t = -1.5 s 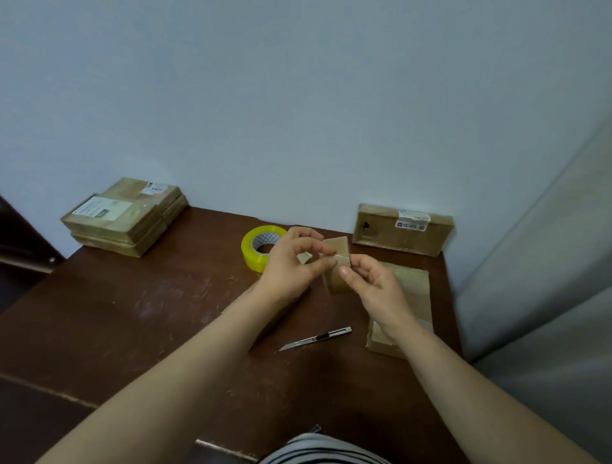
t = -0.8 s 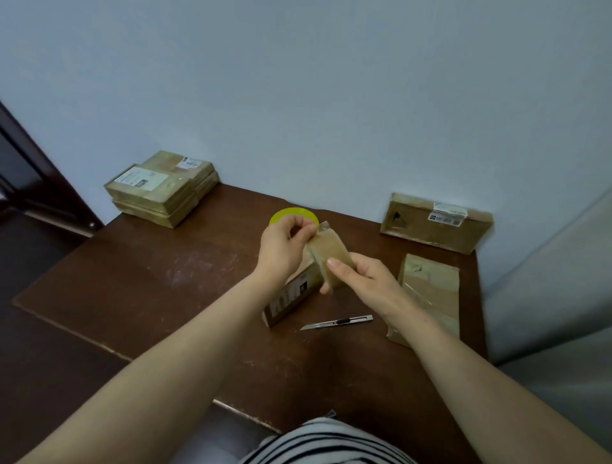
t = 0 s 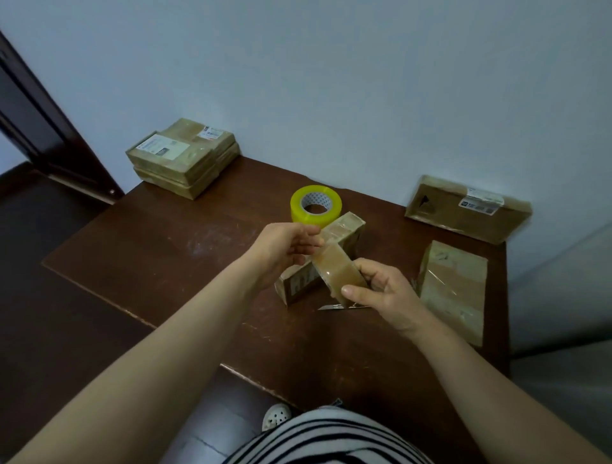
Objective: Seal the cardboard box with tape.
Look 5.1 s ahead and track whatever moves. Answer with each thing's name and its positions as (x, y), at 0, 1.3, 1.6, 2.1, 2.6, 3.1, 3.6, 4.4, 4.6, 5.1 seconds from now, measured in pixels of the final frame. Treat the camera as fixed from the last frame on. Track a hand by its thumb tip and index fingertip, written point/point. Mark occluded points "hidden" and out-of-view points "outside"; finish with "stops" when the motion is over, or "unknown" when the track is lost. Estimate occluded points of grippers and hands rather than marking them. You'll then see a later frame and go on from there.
brown packing tape roll: (339, 273) (393, 243) (396, 240) (398, 249) (388, 245) (385, 247) (379, 248) (355, 275) (344, 281) (330, 308)
left hand: (306, 236)/(320, 234) (363, 257)/(363, 232) (387, 250)/(373, 178) (387, 235)/(380, 238) (389, 232)/(376, 241) (369, 210)/(365, 199) (373, 213)/(374, 217) (320, 208)/(319, 217) (303, 214)/(301, 222) (277, 227)/(275, 233)
right hand: (336, 293)/(335, 283) (375, 251)/(375, 254) (373, 250)/(371, 245) (387, 234)/(386, 242) (378, 258)/(408, 213) (385, 267)/(401, 236) (380, 265)/(388, 237) (358, 257)/(353, 270) (344, 263)/(344, 285) (319, 269)/(338, 300)

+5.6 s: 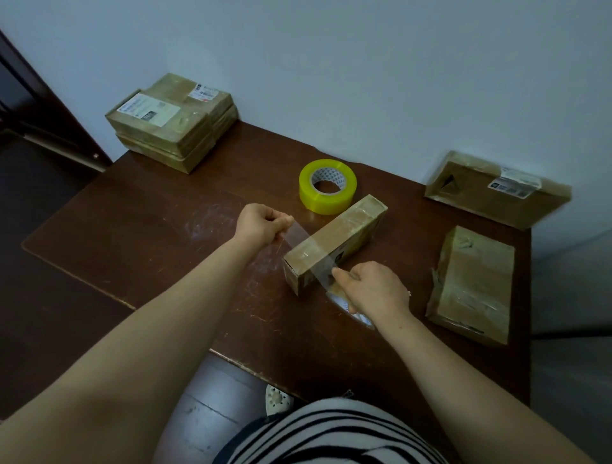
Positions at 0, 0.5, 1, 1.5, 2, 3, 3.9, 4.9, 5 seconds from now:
brown packing tape roll: (350, 303) (333, 303) (331, 301) (331, 305) (327, 299) (330, 317) hidden (321, 307) (322, 311)
flat cardboard box with 090 label: (335, 243) (335, 243) (335, 243) (337, 237) (332, 242) (313, 259) (320, 259) (318, 249) (315, 251)
left hand: (290, 218)/(286, 224) (299, 247)/(302, 251) (299, 224)/(302, 230) (342, 243)/(308, 222) (335, 242)/(307, 212) (261, 265)/(254, 255) (309, 255)/(288, 227) (290, 303)/(280, 251) (290, 302)/(281, 252)
right hand: (336, 264)/(351, 291) (323, 264)/(332, 290) (323, 263)/(332, 289) (329, 273)/(331, 289) (312, 272)/(317, 290) (309, 298)/(303, 290) (306, 303)/(311, 316) (302, 279)/(312, 262) (305, 284)/(325, 279)

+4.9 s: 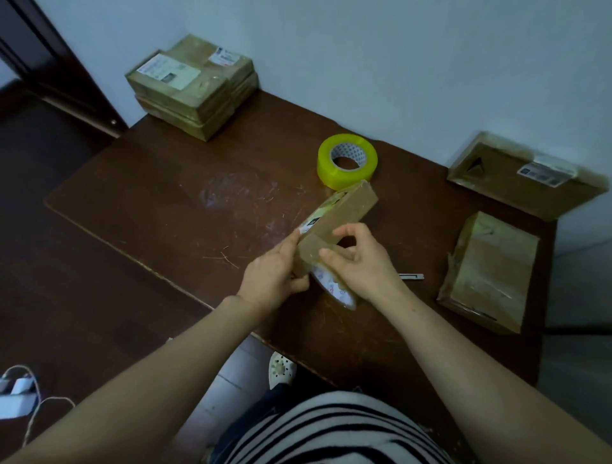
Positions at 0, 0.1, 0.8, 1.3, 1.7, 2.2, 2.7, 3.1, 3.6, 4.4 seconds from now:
brown packing tape roll: (335, 280) (336, 285) (311, 265) (312, 260) (312, 264) (282, 233) (340, 309) (340, 315) (335, 315) (332, 293)
flat cardboard box with 090 label: (334, 225) (331, 226) (320, 214) (319, 213) (316, 213) (322, 239) (324, 244) (323, 245) (324, 239) (319, 237)
left hand: (303, 276)/(296, 223) (302, 275)/(297, 225) (310, 203)/(293, 217) (320, 197)/(287, 222) (295, 253)/(287, 214) (270, 242)/(270, 232) (271, 243)/(266, 236) (268, 246)/(266, 235) (328, 245)/(311, 213) (309, 302)/(301, 244)
right hand: (317, 251)/(328, 235) (320, 256)/(340, 253) (294, 243)/(312, 240) (304, 246)/(307, 262) (304, 232)/(311, 255) (278, 206)/(278, 226) (319, 286)/(312, 284) (313, 284)/(311, 292) (314, 282)/(319, 294) (318, 264)/(317, 259)

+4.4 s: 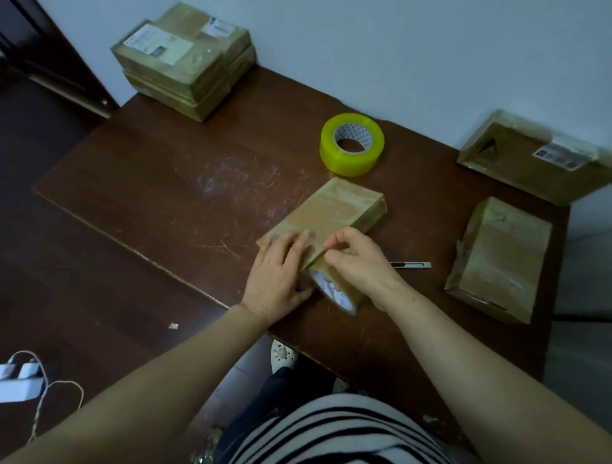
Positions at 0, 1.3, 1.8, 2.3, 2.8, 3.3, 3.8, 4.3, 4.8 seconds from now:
brown packing tape roll: (338, 284) (298, 227) (266, 210) (300, 259) (310, 269) (311, 268) (311, 267) (326, 292) (323, 259)
flat cardboard box with 090 label: (323, 225) (304, 203) (298, 202) (316, 228) (315, 226) (317, 222) (313, 225) (308, 223) (309, 210)
left hand: (313, 292)/(304, 233) (278, 200)/(271, 211) (246, 216)/(247, 208) (256, 215)/(254, 208) (253, 214)/(256, 206) (321, 211)/(295, 180) (294, 209)/(269, 185) (294, 300)/(295, 246) (287, 249)/(277, 209)
right hand: (323, 254)/(322, 249) (293, 232)/(292, 208) (257, 192)/(258, 175) (288, 240)/(283, 235) (300, 268)/(299, 269) (298, 272)/(299, 271) (301, 271)/(299, 266) (303, 261)/(297, 253) (306, 235)/(320, 195)

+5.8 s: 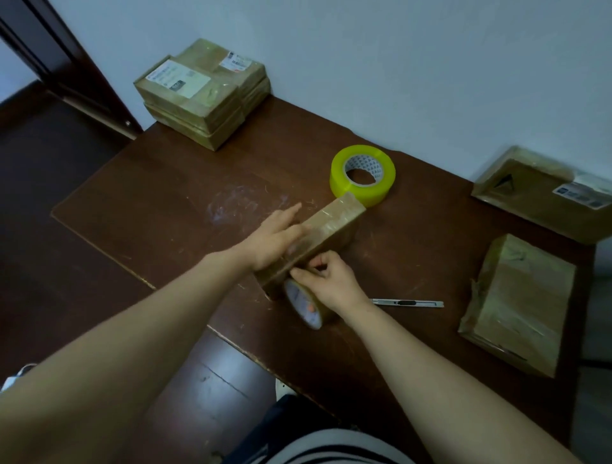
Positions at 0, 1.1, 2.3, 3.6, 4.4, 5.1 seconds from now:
brown packing tape roll: (309, 300) (321, 311) (340, 333) (334, 349) stops
flat cardboard box with 090 label: (312, 241) (320, 245) (326, 253) (325, 257) (325, 257) (324, 262)
left hand: (313, 228)/(300, 201) (306, 305)/(253, 235) (312, 225)/(289, 225) (320, 265)/(287, 221) (345, 284)/(306, 229) (314, 280)/(314, 247)
right hand: (291, 271)/(310, 268) (309, 289)/(301, 255) (314, 280)/(319, 305) (323, 298)/(320, 313) (318, 311)/(317, 318) (322, 327)/(320, 306)

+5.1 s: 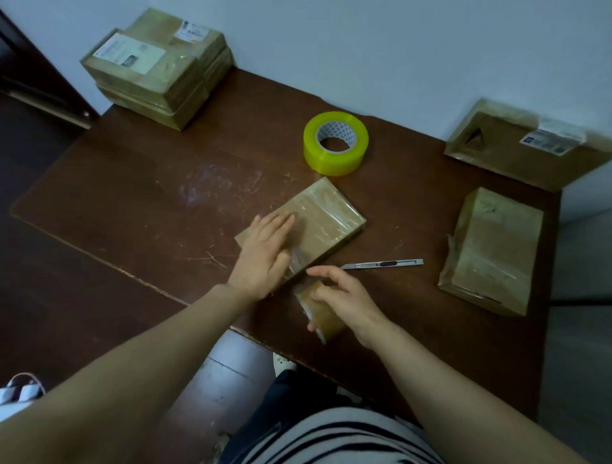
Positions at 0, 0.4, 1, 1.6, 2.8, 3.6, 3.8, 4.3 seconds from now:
brown packing tape roll: (320, 311) (302, 286) (290, 267) (284, 258) (289, 278) (337, 336) (338, 338) (338, 341)
flat cardboard box with 090 label: (302, 231) (295, 222) (294, 209) (286, 212) (310, 235) (319, 246) (322, 243) (321, 249)
left hand: (294, 249)/(292, 217) (282, 288)/(263, 231) (263, 254)/(260, 241) (267, 176)/(268, 208) (305, 300)/(245, 230) (303, 272)/(277, 221) (329, 249)/(284, 215) (287, 206)/(277, 219)
right hand: (306, 293)/(302, 274) (291, 268)/(287, 245) (289, 250)/(302, 246) (280, 242)/(284, 243) (275, 266)/(273, 226) (311, 305)/(301, 313) (308, 308)/(305, 318) (308, 312)/(300, 322)

